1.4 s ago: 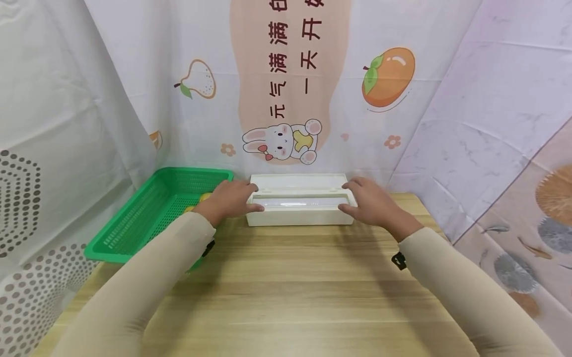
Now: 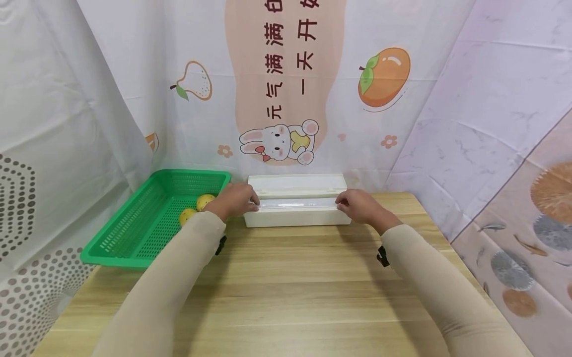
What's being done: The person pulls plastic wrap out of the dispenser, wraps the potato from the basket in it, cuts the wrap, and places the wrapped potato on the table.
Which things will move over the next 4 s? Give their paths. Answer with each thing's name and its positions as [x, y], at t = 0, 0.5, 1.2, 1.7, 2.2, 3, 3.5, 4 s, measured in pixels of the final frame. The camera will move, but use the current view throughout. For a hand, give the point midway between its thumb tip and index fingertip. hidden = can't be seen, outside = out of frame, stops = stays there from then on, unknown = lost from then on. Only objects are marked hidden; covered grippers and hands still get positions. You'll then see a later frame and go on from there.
left hand: [255, 209] [254, 210] [256, 206] [255, 205] [263, 207] [259, 202] [256, 195] [254, 195]

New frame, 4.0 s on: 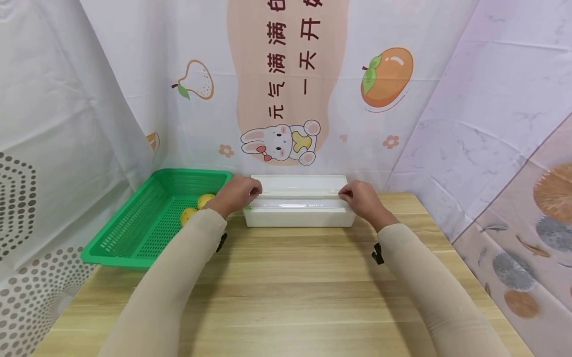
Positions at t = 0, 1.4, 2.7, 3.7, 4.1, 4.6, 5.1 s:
clear plastic wrap sheet: [300, 198] [299, 194] [301, 184] [303, 179] stops
left hand: [256, 195] [248, 184] [243, 169] [241, 158] [239, 155] [236, 151] [233, 156]
right hand: [339, 197] [346, 187] [356, 169] [366, 159] [369, 155] [375, 152] [381, 154]

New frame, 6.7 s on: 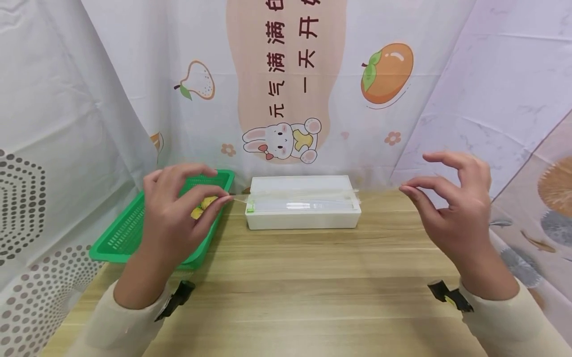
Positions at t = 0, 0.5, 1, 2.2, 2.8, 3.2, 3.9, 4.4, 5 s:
clear plastic wrap sheet: [310, 197] [312, 224] [310, 254] [307, 262] stops
left hand: [223, 198] [223, 252] [229, 305] [248, 321] [250, 312] [248, 308] [242, 299] [222, 224] [183, 168]
right hand: [408, 188] [411, 242] [402, 299] [369, 311] [361, 284] [353, 271] stops

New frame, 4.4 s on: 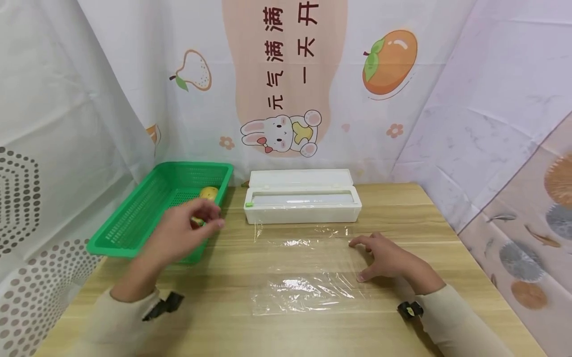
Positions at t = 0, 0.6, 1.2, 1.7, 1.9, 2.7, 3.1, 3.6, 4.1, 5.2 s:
yellow potato: [197, 215] [197, 215] [197, 215] [197, 215] [195, 213] [197, 211] [197, 205] [190, 194] [189, 183] [245, 200]
left hand: [219, 219] [180, 163] [177, 183] [184, 201] [186, 205] [186, 208] [187, 202] [181, 188] [177, 178] [235, 203]

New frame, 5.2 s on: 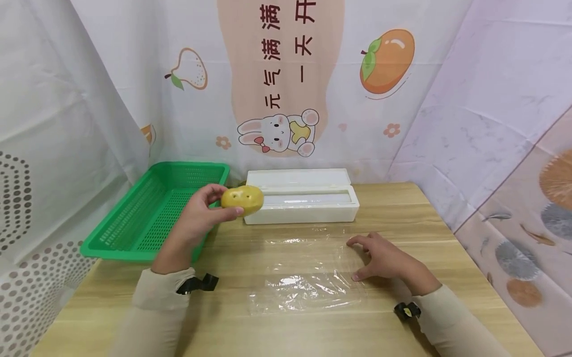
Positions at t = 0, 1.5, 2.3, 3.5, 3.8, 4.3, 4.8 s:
yellow potato: [242, 200] [308, 272] stops
left hand: [232, 203] [300, 276] [299, 279] [300, 276] [300, 274] [300, 272] [279, 287]
right hand: [349, 265] [349, 264] [349, 264] [355, 260] [354, 261] [358, 255] [356, 281]

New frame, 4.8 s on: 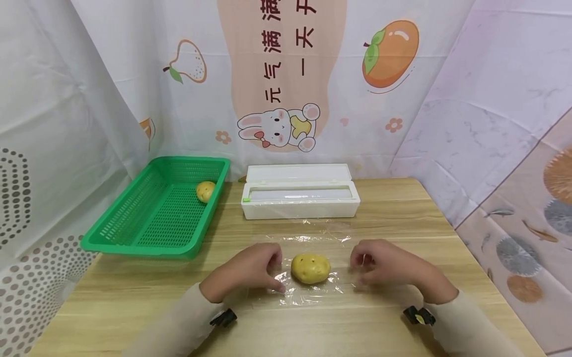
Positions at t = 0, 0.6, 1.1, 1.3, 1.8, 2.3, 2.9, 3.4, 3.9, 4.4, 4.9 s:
clear plastic wrap sheet: [307, 256] [307, 257] [306, 254] [306, 252] [304, 247] [305, 246] [303, 242] [304, 242] [304, 241] [304, 234] [305, 228]
yellow potato: [310, 268] [310, 268] [311, 276] [311, 274] [308, 259] [308, 262] [307, 255] [307, 254] [307, 253] [305, 231] [306, 232]
left hand: [279, 282] [253, 312] [252, 304] [252, 297] [252, 281] [255, 264] [259, 257] [260, 257] [266, 250] [271, 247] [270, 238]
right hand: [356, 277] [361, 308] [359, 299] [358, 293] [358, 277] [353, 261] [343, 259] [343, 255] [341, 253] [337, 251] [338, 239]

